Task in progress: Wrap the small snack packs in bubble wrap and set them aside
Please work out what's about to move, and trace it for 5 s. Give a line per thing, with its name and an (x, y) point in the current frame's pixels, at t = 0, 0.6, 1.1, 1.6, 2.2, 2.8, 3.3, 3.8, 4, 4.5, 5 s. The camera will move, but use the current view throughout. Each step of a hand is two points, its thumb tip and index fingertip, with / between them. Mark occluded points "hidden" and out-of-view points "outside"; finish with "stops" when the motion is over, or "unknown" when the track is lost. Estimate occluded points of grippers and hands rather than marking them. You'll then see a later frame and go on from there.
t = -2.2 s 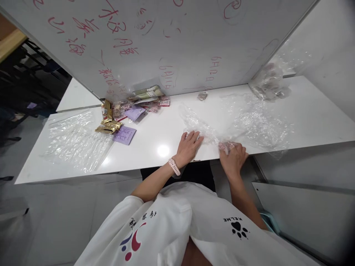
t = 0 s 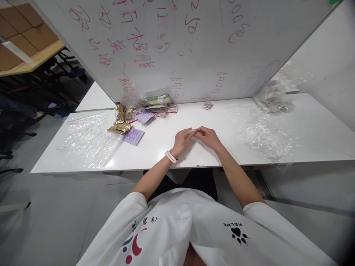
red-and-white snack bundle in clear wrap: (195, 133) (192, 132) (283, 114) (292, 116) (302, 118) stops
crinkled clear plastic wrap sheet: (265, 136) (265, 136) (265, 136) (265, 136) (265, 136) (174, 155) (188, 154) (180, 152) (183, 153) (190, 146) (195, 139)
left hand: (194, 132)/(198, 131) (194, 147)/(198, 136) (178, 153)/(179, 142) (178, 152)/(180, 140) (175, 151)/(173, 140) (159, 141)/(160, 146) (170, 130)/(172, 140) (159, 128)/(160, 135) (157, 124)/(152, 131) (148, 130)/(147, 122) (162, 119)/(168, 114)
right hand: (194, 134)/(194, 134) (189, 133)/(187, 132) (269, 114)/(278, 110) (302, 105)/(317, 103) (208, 143)/(206, 141) (189, 154)/(186, 155) (194, 149)/(175, 151) unknown

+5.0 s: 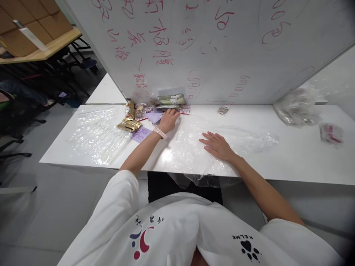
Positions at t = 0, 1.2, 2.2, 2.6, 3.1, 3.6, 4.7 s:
crinkled clear plastic wrap sheet: (202, 148) (202, 148) (202, 148) (202, 148) (218, 148) (216, 147) (212, 150)
small golden wrapped snack: hidden hidden (202, 151) (201, 150) (204, 150) (203, 147) (212, 162)
left hand: (173, 120)/(180, 115) (178, 109)/(177, 110) (193, 168)/(193, 147) (197, 164)/(205, 154) (200, 167)/(200, 150) (194, 163)/(198, 157) (174, 169)/(173, 169)
right hand: (206, 147)/(200, 141) (205, 147)/(200, 140) (215, 142)/(212, 134) (231, 181)/(225, 182) (253, 176)/(258, 176) (199, 148)/(198, 142) (232, 185)/(230, 189)

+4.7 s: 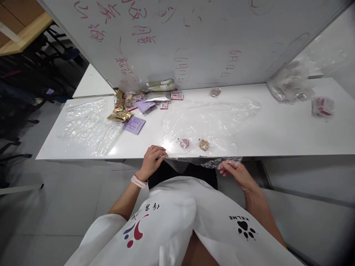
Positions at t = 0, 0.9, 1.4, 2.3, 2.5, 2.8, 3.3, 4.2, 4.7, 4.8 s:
crinkled clear plastic wrap sheet: (202, 133) (199, 126) (195, 118) (195, 122) (194, 126) (193, 125) (190, 121) (198, 119) (201, 122) (198, 123)
small pink wrapped snack: (185, 143) (182, 131) hidden hidden (180, 131) hidden hidden hidden hidden hidden
small golden wrapped snack: (204, 145) (196, 131) hidden hidden (197, 132) (196, 128) (194, 121) (197, 123) stops
left hand: (166, 154)/(166, 155) (187, 148)/(190, 136) (182, 125)/(182, 125) (180, 131)/(182, 129) (181, 127)/(180, 127) (184, 136)/(186, 132) (180, 118)/(180, 118) (188, 126)/(190, 122) (186, 128)/(194, 126) (187, 128)/(193, 126)
right hand: (222, 163)/(221, 167) (200, 145)/(196, 133) (200, 128)/(197, 126) (199, 133)/(196, 130) (198, 128)/(199, 131) (193, 135)/(192, 130) (194, 118)/(192, 115) (189, 131)/(184, 126) (214, 115)/(215, 115) (205, 114)/(204, 112)

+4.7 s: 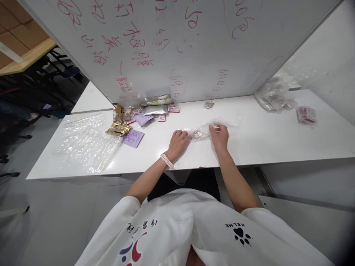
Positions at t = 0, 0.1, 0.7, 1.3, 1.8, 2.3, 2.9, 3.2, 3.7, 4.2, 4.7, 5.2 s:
crinkled clear plastic wrap sheet: (199, 133) (196, 134) (189, 133) (189, 144) (189, 139) (187, 137) (186, 140) (211, 133) (346, 66) (295, 90) hidden hidden
small golden wrapped snack: (196, 135) (197, 135) hidden hidden (191, 139) (189, 138) hidden hidden hidden hidden hidden hidden
left hand: (185, 139)/(192, 137) (185, 139)/(192, 137) (185, 140)/(190, 134) (187, 149)/(188, 145) (184, 135)/(186, 133) (187, 142)/(185, 132) (187, 143)/(185, 135) (185, 153)/(184, 140) (184, 161)/(185, 148) (184, 160)/(186, 148) (187, 162)/(186, 151) (114, 155)/(112, 151)
right hand: (210, 126)/(211, 126) (202, 125)/(201, 124) (198, 142)/(187, 136) (195, 143)/(192, 145) (194, 132)/(193, 134) (193, 133)/(189, 129) (186, 147)/(183, 136) (215, 138)/(213, 130) (341, 75)/outside (286, 92)/(300, 91) (192, 146)/(192, 136) (186, 144)/(186, 135)

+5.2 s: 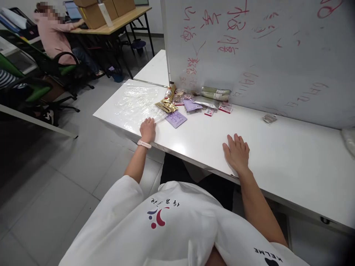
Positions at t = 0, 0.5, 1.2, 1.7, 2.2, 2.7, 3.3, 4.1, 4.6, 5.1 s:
clear ribbed air-column wrap sheet: (141, 107) (205, 132) (222, 145) (228, 148) (247, 157) (241, 153) (248, 149) stops
red-and-white snack packet: (225, 108) (225, 108) (225, 108) (225, 108) (225, 108) (225, 108) (227, 107) (245, 142) (245, 149) (244, 152)
red-and-white snack packet: (210, 112) (210, 112) (210, 112) (210, 112) (210, 112) (210, 112) (212, 111) (215, 111) (229, 147) (229, 148)
left hand: (156, 124)/(155, 120) (200, 141)/(198, 143) (210, 132)/(203, 112) (203, 132)/(202, 135) (203, 146)/(202, 150) (220, 147)/(216, 143) (212, 114)/(211, 111) (214, 116)/(212, 111) (228, 151)/(229, 143) (229, 149)/(228, 142)
right hand: (225, 145)/(228, 136) (241, 143)/(235, 135) (238, 162)/(232, 156) (252, 171)/(249, 155) (283, 158)/(299, 150) (226, 146)/(224, 136) (226, 111)/(229, 109) (240, 144)/(245, 143) (238, 149)/(243, 148) (239, 152)/(241, 149)

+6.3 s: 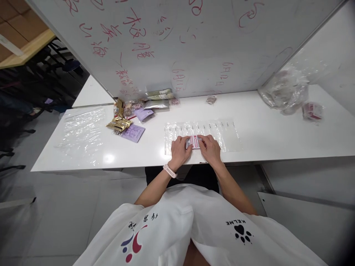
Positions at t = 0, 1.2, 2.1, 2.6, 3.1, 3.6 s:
clear ribbed air-column wrap sheet: (201, 137) (202, 139) (200, 137) (196, 136) (209, 131) (209, 131)
red-and-white snack packet: (197, 142) (202, 142) (202, 142) (202, 142) (205, 141) (208, 140)
left hand: (190, 146)/(190, 139) (183, 150)/(180, 139) (169, 147)/(160, 137) (164, 144)/(161, 146) (208, 134)/(203, 140) (202, 143)/(208, 138)
right hand: (200, 141)/(198, 137) (224, 143)/(225, 138) (199, 145)/(198, 136) (191, 142)/(191, 134) (196, 143)/(194, 135) (205, 137)/(206, 126)

